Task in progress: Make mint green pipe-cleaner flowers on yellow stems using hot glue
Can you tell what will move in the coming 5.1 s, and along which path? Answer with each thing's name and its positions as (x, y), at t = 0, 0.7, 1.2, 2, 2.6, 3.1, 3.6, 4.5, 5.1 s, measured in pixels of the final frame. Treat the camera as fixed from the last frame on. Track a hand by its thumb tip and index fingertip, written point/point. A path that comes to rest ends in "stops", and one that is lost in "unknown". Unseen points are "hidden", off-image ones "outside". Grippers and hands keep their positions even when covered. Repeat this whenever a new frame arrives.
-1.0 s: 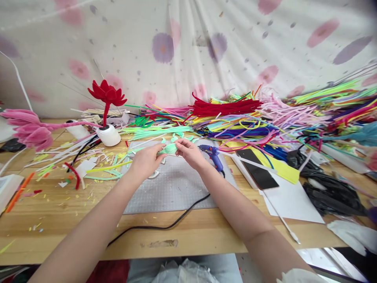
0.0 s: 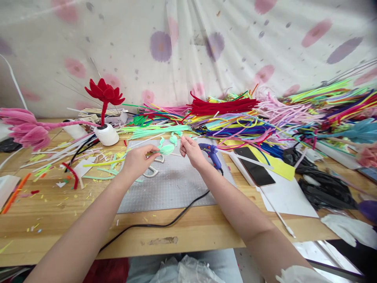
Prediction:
mint green flower on yellow stem: (167, 148) (157, 150) (148, 152) (145, 155) (148, 154) (149, 156) (151, 155) (155, 156) (155, 153)
left hand: (160, 153)/(159, 151) (153, 154)/(149, 153) (144, 157)/(139, 155) (143, 159)/(139, 158) (145, 160)/(140, 159) (146, 160)/(142, 160) (147, 161)/(143, 160) (152, 161)/(147, 158) (150, 159)/(148, 158)
right hand: (181, 135)/(184, 145) (172, 143)/(177, 146) (159, 156)/(162, 158) (149, 150)/(155, 150) (166, 138)/(167, 144) (153, 153)/(157, 145) (164, 139)/(168, 149) (158, 153)/(159, 146) (158, 156)/(154, 150)

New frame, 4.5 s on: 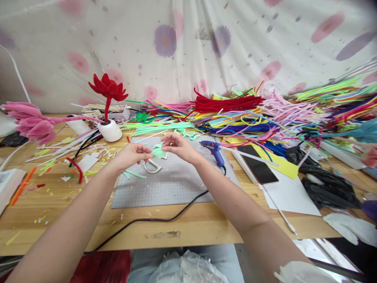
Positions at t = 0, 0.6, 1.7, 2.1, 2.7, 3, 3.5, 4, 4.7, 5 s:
mint green flower on yellow stem: (158, 153) (159, 150) (141, 151) (145, 153) (150, 148) stops
white-handled scissors: (151, 162) (151, 162) (153, 160) (178, 155) (179, 153) (178, 153) (178, 152) stops
left hand: (156, 157)/(151, 154) (154, 155)/(151, 154) (132, 155)/(131, 153) (137, 155)/(137, 153) (142, 152)/(140, 151) stops
right hand: (162, 149)/(162, 142) (162, 152)/(158, 146) (157, 163)/(159, 155) (182, 165)/(184, 158) (180, 158)/(189, 153) (179, 158)/(188, 152) (179, 157)/(188, 152) (178, 158)/(187, 151) (178, 156)/(185, 150) (180, 154)/(187, 148)

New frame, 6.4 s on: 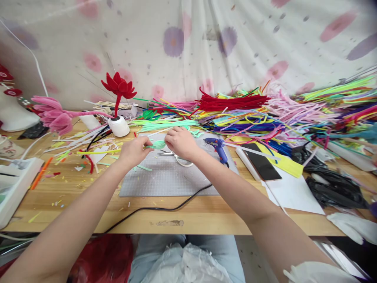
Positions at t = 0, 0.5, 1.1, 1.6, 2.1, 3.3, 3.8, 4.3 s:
left hand: (152, 148)/(150, 146) (151, 151)/(149, 149) (153, 151)/(153, 148) (157, 153)/(154, 148) (158, 152)/(155, 148) (157, 147)/(156, 153) (161, 147)/(160, 153) (159, 149)/(165, 149)
right hand: (167, 142)/(167, 143) (183, 139)/(181, 141) (179, 152)/(179, 149) (169, 145)/(170, 147) (168, 144)/(170, 146) (168, 145)/(165, 143) (169, 138)/(170, 144) (166, 139)/(167, 138)

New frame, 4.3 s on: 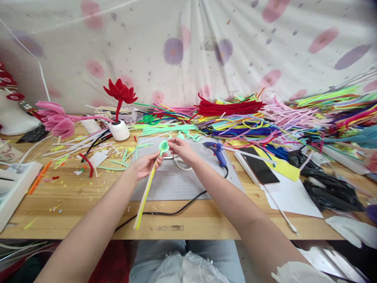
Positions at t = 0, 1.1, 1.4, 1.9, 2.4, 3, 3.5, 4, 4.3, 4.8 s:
mint green flower on yellow stem: (163, 147) (141, 142) (152, 145) (161, 147) (164, 149) (163, 147) (163, 147) stops
mint green pipe-cleaner petal: hidden (163, 146) (168, 141) (171, 154) (169, 154) (170, 150) (170, 146) (176, 149) (177, 151) (173, 152)
left hand: (160, 153)/(165, 153) (144, 148)/(146, 147) (153, 150)/(155, 150) (160, 151)/(164, 155) (169, 154)/(166, 160) (168, 153)/(165, 159) (164, 152)/(165, 156) (164, 153)/(163, 156) (163, 154)/(166, 153) (163, 152)/(166, 151)
right hand: (166, 143)/(167, 142) (167, 143)/(170, 142) (171, 142)/(169, 141) (175, 149)/(177, 151) (170, 147)/(172, 153) (166, 153)/(170, 155) (172, 145)/(175, 148) (178, 147)/(179, 146) (177, 151)/(176, 148) (164, 154)/(166, 154)

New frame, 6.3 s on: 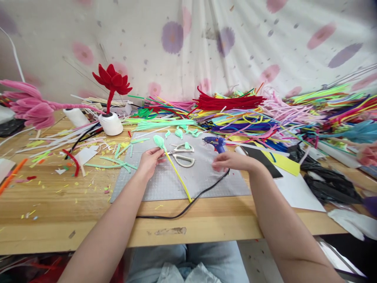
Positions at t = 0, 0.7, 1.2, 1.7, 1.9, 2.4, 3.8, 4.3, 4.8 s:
mint green flower on yellow stem: (159, 141) (163, 142) (161, 140) (165, 142) (166, 142) (167, 142) (170, 143) (168, 143) (162, 139)
blue hot glue gun: (217, 144) (212, 141) (194, 145) (191, 146) (191, 146) (191, 147) (194, 147) (205, 143) (217, 140)
right hand: (211, 165)/(213, 168) (206, 146)/(202, 145) (188, 150)/(190, 151) (185, 152)/(185, 148) (185, 153)/(184, 148) (185, 155)/(184, 149) (187, 154)/(186, 150) (196, 148)/(197, 150) (210, 145)/(216, 146)

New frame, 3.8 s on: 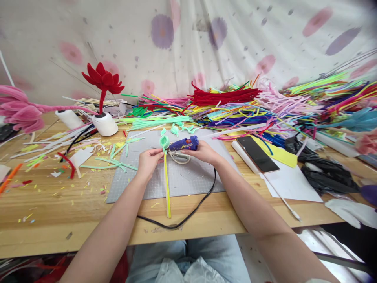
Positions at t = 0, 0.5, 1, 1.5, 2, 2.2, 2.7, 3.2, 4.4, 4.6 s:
mint green flower on yellow stem: (164, 141) (162, 141) (157, 137) (156, 138) (157, 136) (157, 136) (160, 136) (163, 136) (159, 134) (160, 134)
blue hot glue gun: (186, 144) (196, 139) (212, 136) (209, 138) stops
mint green pipe-cleaner petal: (182, 143) (182, 143) (182, 143) (182, 143) (159, 135) (160, 136) (163, 136) (165, 136) (161, 133) (163, 133)
left hand: (167, 152)/(164, 150) (166, 151)/(163, 149) (159, 148)/(158, 146) (157, 147)/(161, 146) (160, 147)/(161, 144) (166, 151)/(161, 143) (168, 153)/(163, 145) (168, 154)/(165, 146) (160, 151)/(163, 144) (160, 151)/(163, 144)
right hand: (182, 152)/(181, 147) (191, 144)/(192, 147) (206, 141)/(213, 142) (188, 148)/(196, 151) (155, 139)/(160, 131) (158, 137)/(164, 133) (161, 142)/(165, 144) (165, 142)/(167, 145) (170, 133)/(174, 139) (168, 134)/(172, 139)

